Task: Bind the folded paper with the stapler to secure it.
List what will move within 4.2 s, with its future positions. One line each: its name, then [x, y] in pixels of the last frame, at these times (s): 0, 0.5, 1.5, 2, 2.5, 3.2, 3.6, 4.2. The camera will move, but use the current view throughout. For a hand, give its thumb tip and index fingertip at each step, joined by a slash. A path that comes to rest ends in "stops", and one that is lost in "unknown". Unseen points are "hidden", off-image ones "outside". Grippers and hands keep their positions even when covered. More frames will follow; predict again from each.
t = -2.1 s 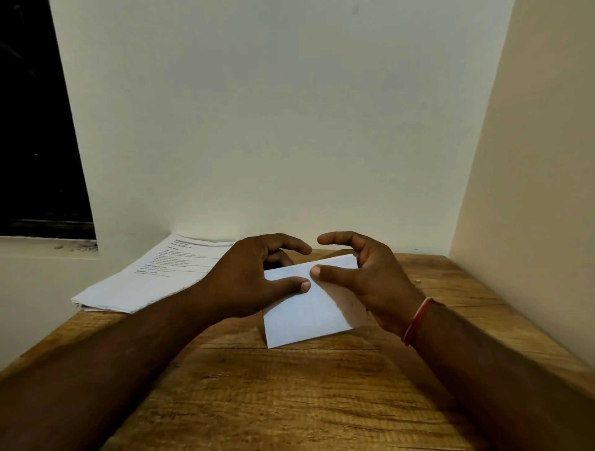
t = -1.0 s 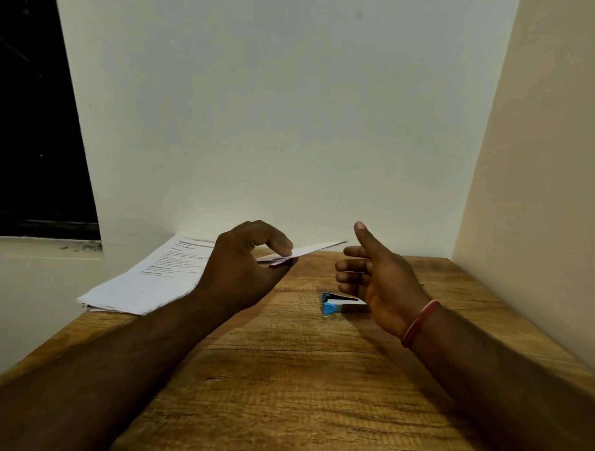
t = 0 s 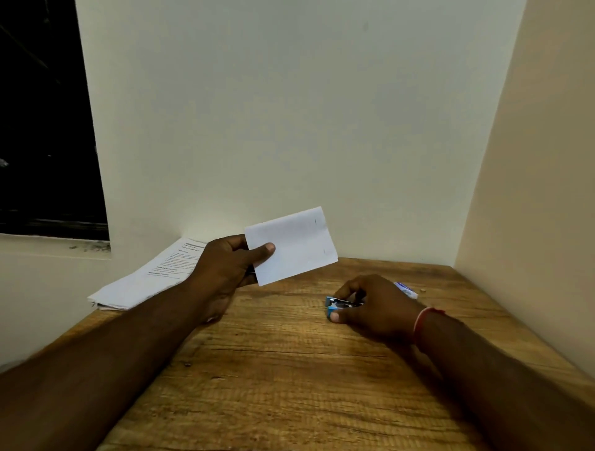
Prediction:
folded white paper: [292, 245] [309, 246] [319, 241] [319, 239] [306, 241] [314, 271] [324, 268] [313, 283]
small blue and silver stapler: [346, 307] [318, 295] [320, 286] [322, 284] [316, 291] [328, 314] stops
left hand: [271, 248]/[266, 240] [285, 249]/[279, 238] [292, 247]/[283, 231] [293, 249]/[286, 232] [289, 251]/[273, 231] [294, 265]/[297, 269] [300, 239]/[296, 253] [305, 256]/[300, 245]
right hand: [328, 317]/[337, 307] [305, 286]/[304, 285] [314, 282]/[316, 256] [317, 278]/[317, 266] [312, 290]/[313, 276] [329, 275]/[347, 235] [344, 250]/[343, 248] [329, 260]/[331, 252]

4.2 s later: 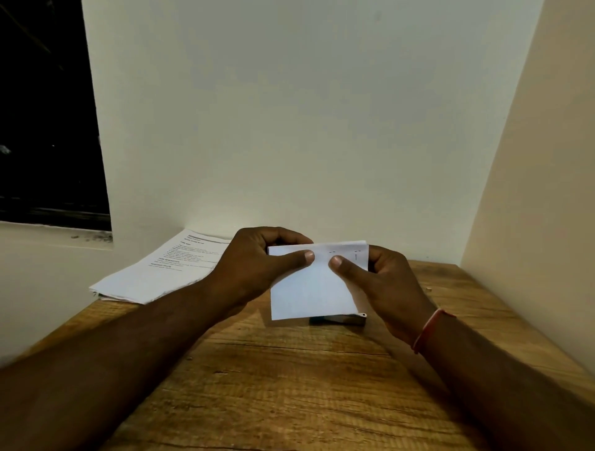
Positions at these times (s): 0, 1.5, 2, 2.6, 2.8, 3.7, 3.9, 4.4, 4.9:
folded white paper: [318, 280] [322, 268] [333, 245] [325, 259] [323, 264] [330, 233] [331, 231] [318, 219] [319, 218]
small blue and silver stapler: [337, 319] [337, 319] [337, 319] [337, 319] [337, 319] [337, 319] [337, 319] [325, 287] [332, 274]
left hand: [310, 252]/[305, 241] [306, 254]/[306, 261] [306, 260]/[310, 263] [308, 252]/[309, 266] [312, 254]/[314, 267] [305, 252]/[294, 246] [301, 249]/[293, 247] [291, 240]/[284, 238] [293, 240]/[283, 236]
right hand: [334, 256]/[336, 248] [339, 253]/[366, 221] [316, 254]/[305, 273] [319, 266]/[310, 278] [324, 269]/[318, 280] [340, 253]/[335, 261] [340, 251]/[336, 264] [319, 289]/[319, 284] [335, 256]/[324, 256]

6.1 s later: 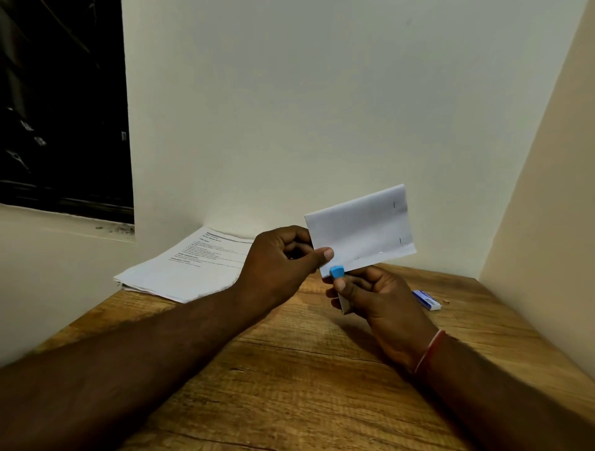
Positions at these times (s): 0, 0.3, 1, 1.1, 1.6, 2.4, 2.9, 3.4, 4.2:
folded white paper: [361, 231] [364, 231] [362, 227] [362, 227] [342, 226] [365, 254] [369, 261] [350, 253] [352, 256]
small blue and silver stapler: [342, 288] [341, 289] [344, 288] [343, 288] [347, 308] [347, 319] stops
left hand: [325, 251]/[318, 247] [328, 252]/[321, 248] [327, 252]/[321, 249] [328, 252]/[322, 248] [309, 242]/[305, 238] [336, 265]/[333, 258] [336, 280]/[338, 275] [337, 281]/[338, 286] [331, 273]/[332, 287]
right hand: [340, 280]/[335, 272] [339, 282]/[334, 272] [340, 279]/[336, 275] [336, 277]/[337, 276] [332, 316]/[331, 303] [358, 260]/[348, 267] [358, 267]/[345, 275] [347, 267]/[341, 283] [334, 284]/[333, 289]

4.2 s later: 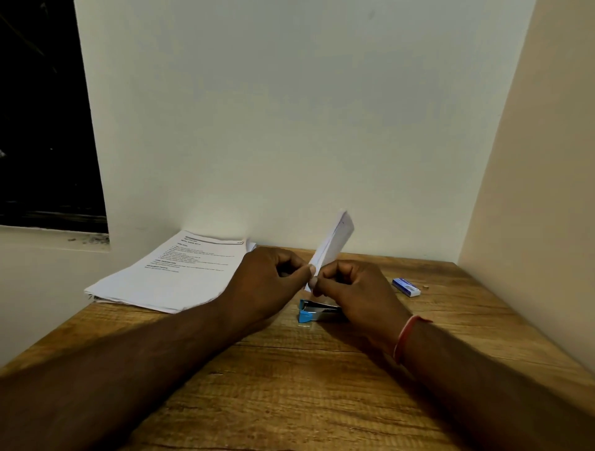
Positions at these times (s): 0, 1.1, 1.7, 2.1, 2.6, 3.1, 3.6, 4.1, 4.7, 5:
folded white paper: [330, 249] [309, 267] [304, 271] [330, 255] [320, 262] [317, 264] [322, 282] [315, 287] [326, 267] [272, 228]
left hand: [311, 267]/[312, 281] [305, 254]/[307, 265] [305, 238]/[305, 253] [316, 262]/[320, 259] [289, 240]/[296, 248] [284, 232]/[290, 247] [308, 255]/[304, 258] [312, 257]/[299, 264] [289, 241]/[290, 242] [252, 207]/[245, 203]
right hand: [314, 279]/[313, 283] [313, 276]/[307, 286] [308, 275]/[309, 293] [347, 247]/[330, 256] [347, 248]/[345, 248] [343, 248]/[342, 246] [324, 269]/[338, 247] [340, 243]/[331, 254] [372, 231]/[349, 244] [337, 252]/[334, 257]

